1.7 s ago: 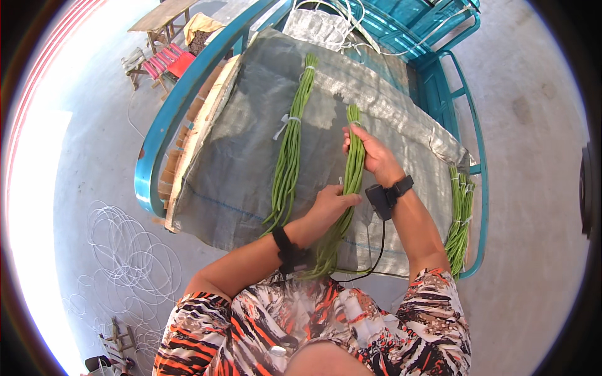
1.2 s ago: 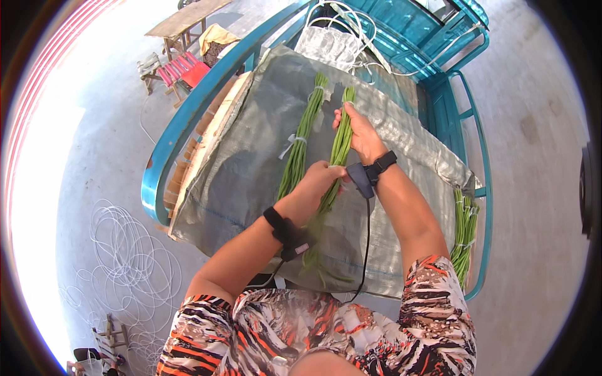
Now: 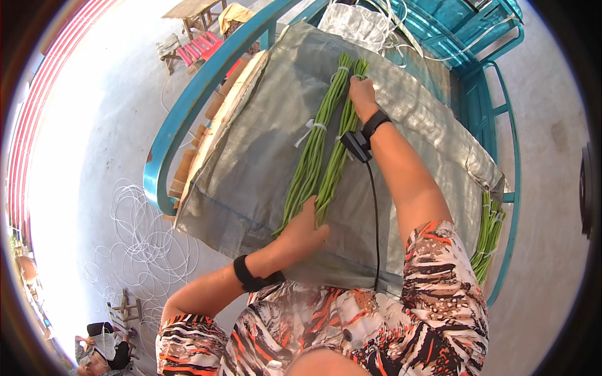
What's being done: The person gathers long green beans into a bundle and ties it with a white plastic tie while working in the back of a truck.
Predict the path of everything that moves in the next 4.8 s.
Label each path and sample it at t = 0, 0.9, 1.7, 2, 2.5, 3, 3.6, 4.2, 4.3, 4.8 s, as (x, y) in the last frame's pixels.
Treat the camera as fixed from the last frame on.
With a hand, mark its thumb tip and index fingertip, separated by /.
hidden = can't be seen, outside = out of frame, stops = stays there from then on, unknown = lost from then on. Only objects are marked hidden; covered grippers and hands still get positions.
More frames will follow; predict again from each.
bundle of long green beans: (483, 235) (483, 235) (483, 235) (483, 235) (483, 235) (483, 235) (483, 235) (483, 235) (516, 306) (504, 281)
white plastic tie: hidden hidden hidden hidden hidden hidden (485, 259) (485, 259) (483, 257) (474, 251)
left hand: (329, 225)/(318, 196) (332, 224)/(325, 200) (328, 231)/(318, 198) (326, 244)/(321, 211) (322, 245)/(319, 211) (307, 248)/(309, 228) (321, 270)/(323, 260) (434, 222)/(435, 220) (427, 208)/(429, 210) (412, 209)/(417, 212)
right hand: (356, 79)/(364, 84) (362, 156)/(364, 153) (369, 139)/(368, 134) (366, 120)/(362, 113) (359, 117)/(362, 110) (353, 166)/(356, 152) (395, 261)/(402, 252) (465, 262)/(474, 258) (479, 259)/(488, 258) (484, 256)/(487, 258)

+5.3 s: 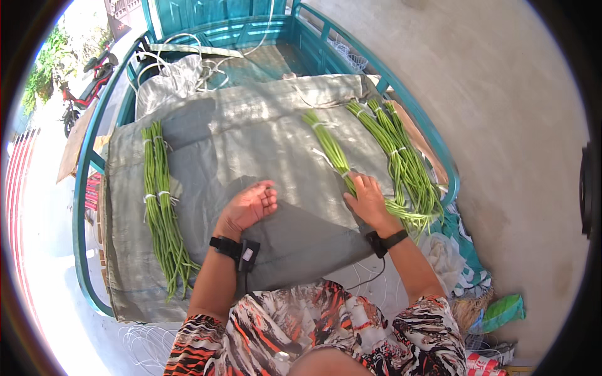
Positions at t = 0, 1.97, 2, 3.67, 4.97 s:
white plastic tie: (344, 173) (381, 70) (381, 63) hidden hidden
white plastic tie: (318, 125) (296, 129) (296, 129) (303, 129) (354, 138)
left hand: (261, 185)/(271, 183) (264, 188)/(272, 185) (265, 187)/(274, 185) (271, 192)/(280, 189) (271, 190)/(280, 187)
right hand: (354, 192)/(356, 174) (389, 86)/(392, 85) (394, 88)/(396, 87) (314, 118)/(317, 117) (362, 126)/(368, 122)

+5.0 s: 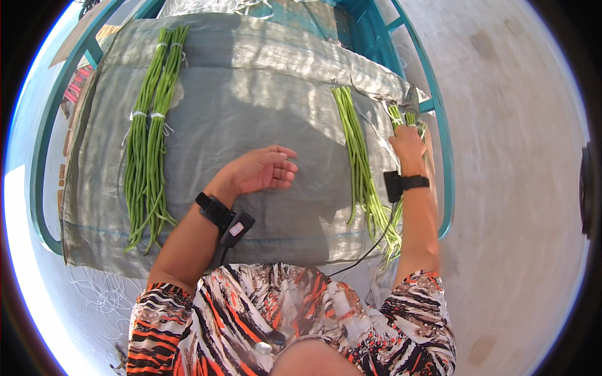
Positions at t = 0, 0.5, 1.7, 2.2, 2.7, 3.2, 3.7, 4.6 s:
bundle of long green beans: (359, 160) (354, 152) (356, 173) stops
handful of long green beans: hidden hidden (283, 177) (277, 182) (278, 182) (289, 191) (293, 201) (297, 187)
left hand: (285, 156)/(294, 156) (282, 153)/(293, 154) (278, 138)/(291, 142) (278, 141)/(293, 139) (282, 140)/(295, 135) (272, 133)/(271, 123) (281, 139)/(294, 137) (271, 134)/(292, 132)
right hand: (394, 131)/(400, 130) (359, 148)/(364, 146) (298, 204)/(302, 189) (284, 198)/(287, 192) (285, 190)/(289, 188) (306, 183)/(314, 179) (333, 176)/(337, 169) (320, 215)/(317, 207)

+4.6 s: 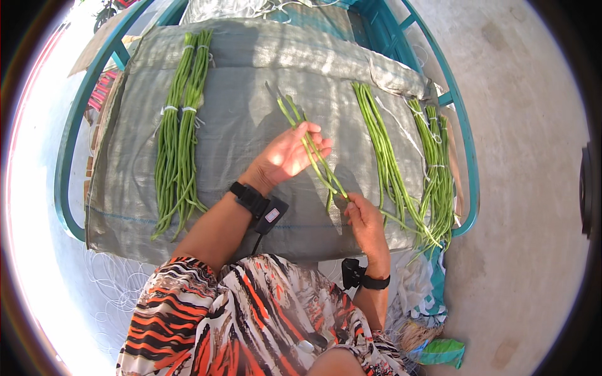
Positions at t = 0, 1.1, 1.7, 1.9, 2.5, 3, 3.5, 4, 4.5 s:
left hand: (302, 123)/(322, 123) (304, 121)/(324, 114) (297, 119)/(316, 117) (291, 117)/(308, 116) (289, 119)/(309, 116) (290, 116)/(308, 115) (296, 118)/(312, 110) (298, 123)/(317, 115) (296, 118)/(317, 114)
right hand: (352, 206)/(349, 198) (351, 204)/(350, 197) (364, 207)/(366, 202) (405, 205)/(407, 207) (390, 139)/(393, 136) (403, 131)/(403, 129) (333, 166)/(333, 160) (344, 164)/(346, 158) (331, 172)/(332, 165)

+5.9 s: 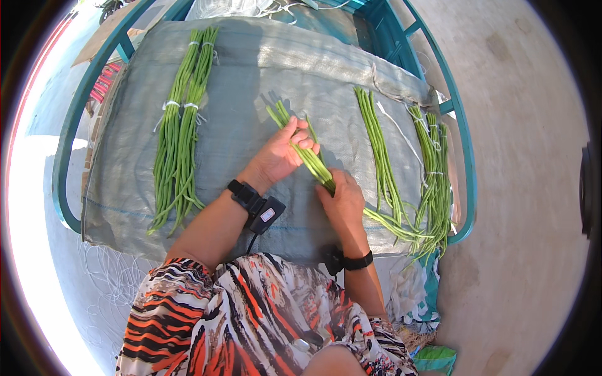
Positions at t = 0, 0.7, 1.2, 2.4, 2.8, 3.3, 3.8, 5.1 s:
handful of long green beans: (326, 179) (331, 179) (320, 175) (323, 173) (321, 170) (319, 168) (316, 167) (331, 180)
left hand: (293, 117)/(303, 127) (284, 116)/(291, 127) (282, 119)/(290, 131) (290, 118)/(306, 113) (289, 116)/(305, 110) (286, 116)/(303, 116) (288, 117)/(299, 123) (285, 113)/(291, 127)
right hand: (322, 187)/(329, 173) (427, 220)/(426, 208) (381, 141)/(386, 140) (335, 159)/(329, 156) (329, 162)/(327, 157) (328, 170)/(330, 163) (325, 169)/(325, 162) (404, 213)/(405, 207)

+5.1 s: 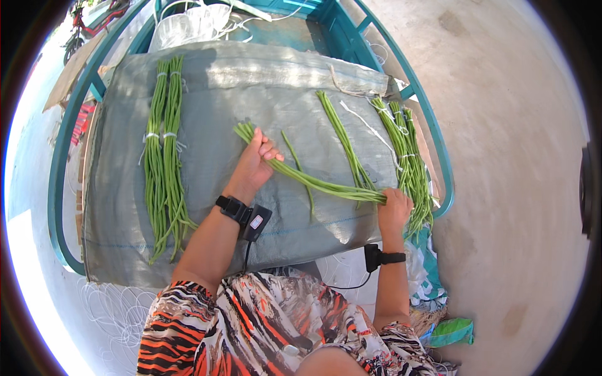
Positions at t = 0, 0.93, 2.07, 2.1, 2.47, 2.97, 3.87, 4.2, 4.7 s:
handful of long green beans: (309, 182) (296, 177) (294, 171) (294, 171) (295, 175) (299, 175) (303, 179) (300, 178) (296, 175)
single green bean: (300, 169) (304, 155) hidden hidden hidden hidden hidden hidden hidden
left hand: (257, 128)/(264, 140) (247, 131)/(264, 136) (245, 130)/(270, 132) (245, 130)/(270, 132) (249, 132)/(268, 135) (246, 131)/(260, 137) (251, 132)/(264, 137) stops
right hand: (385, 200)/(384, 194) (298, 154)/(303, 154) (271, 149)/(269, 139) (271, 149)/(268, 139) (273, 149)/(269, 140) (310, 186)/(308, 179) (353, 135)/(355, 133) (306, 158)/(307, 155) (300, 182)/(302, 176)

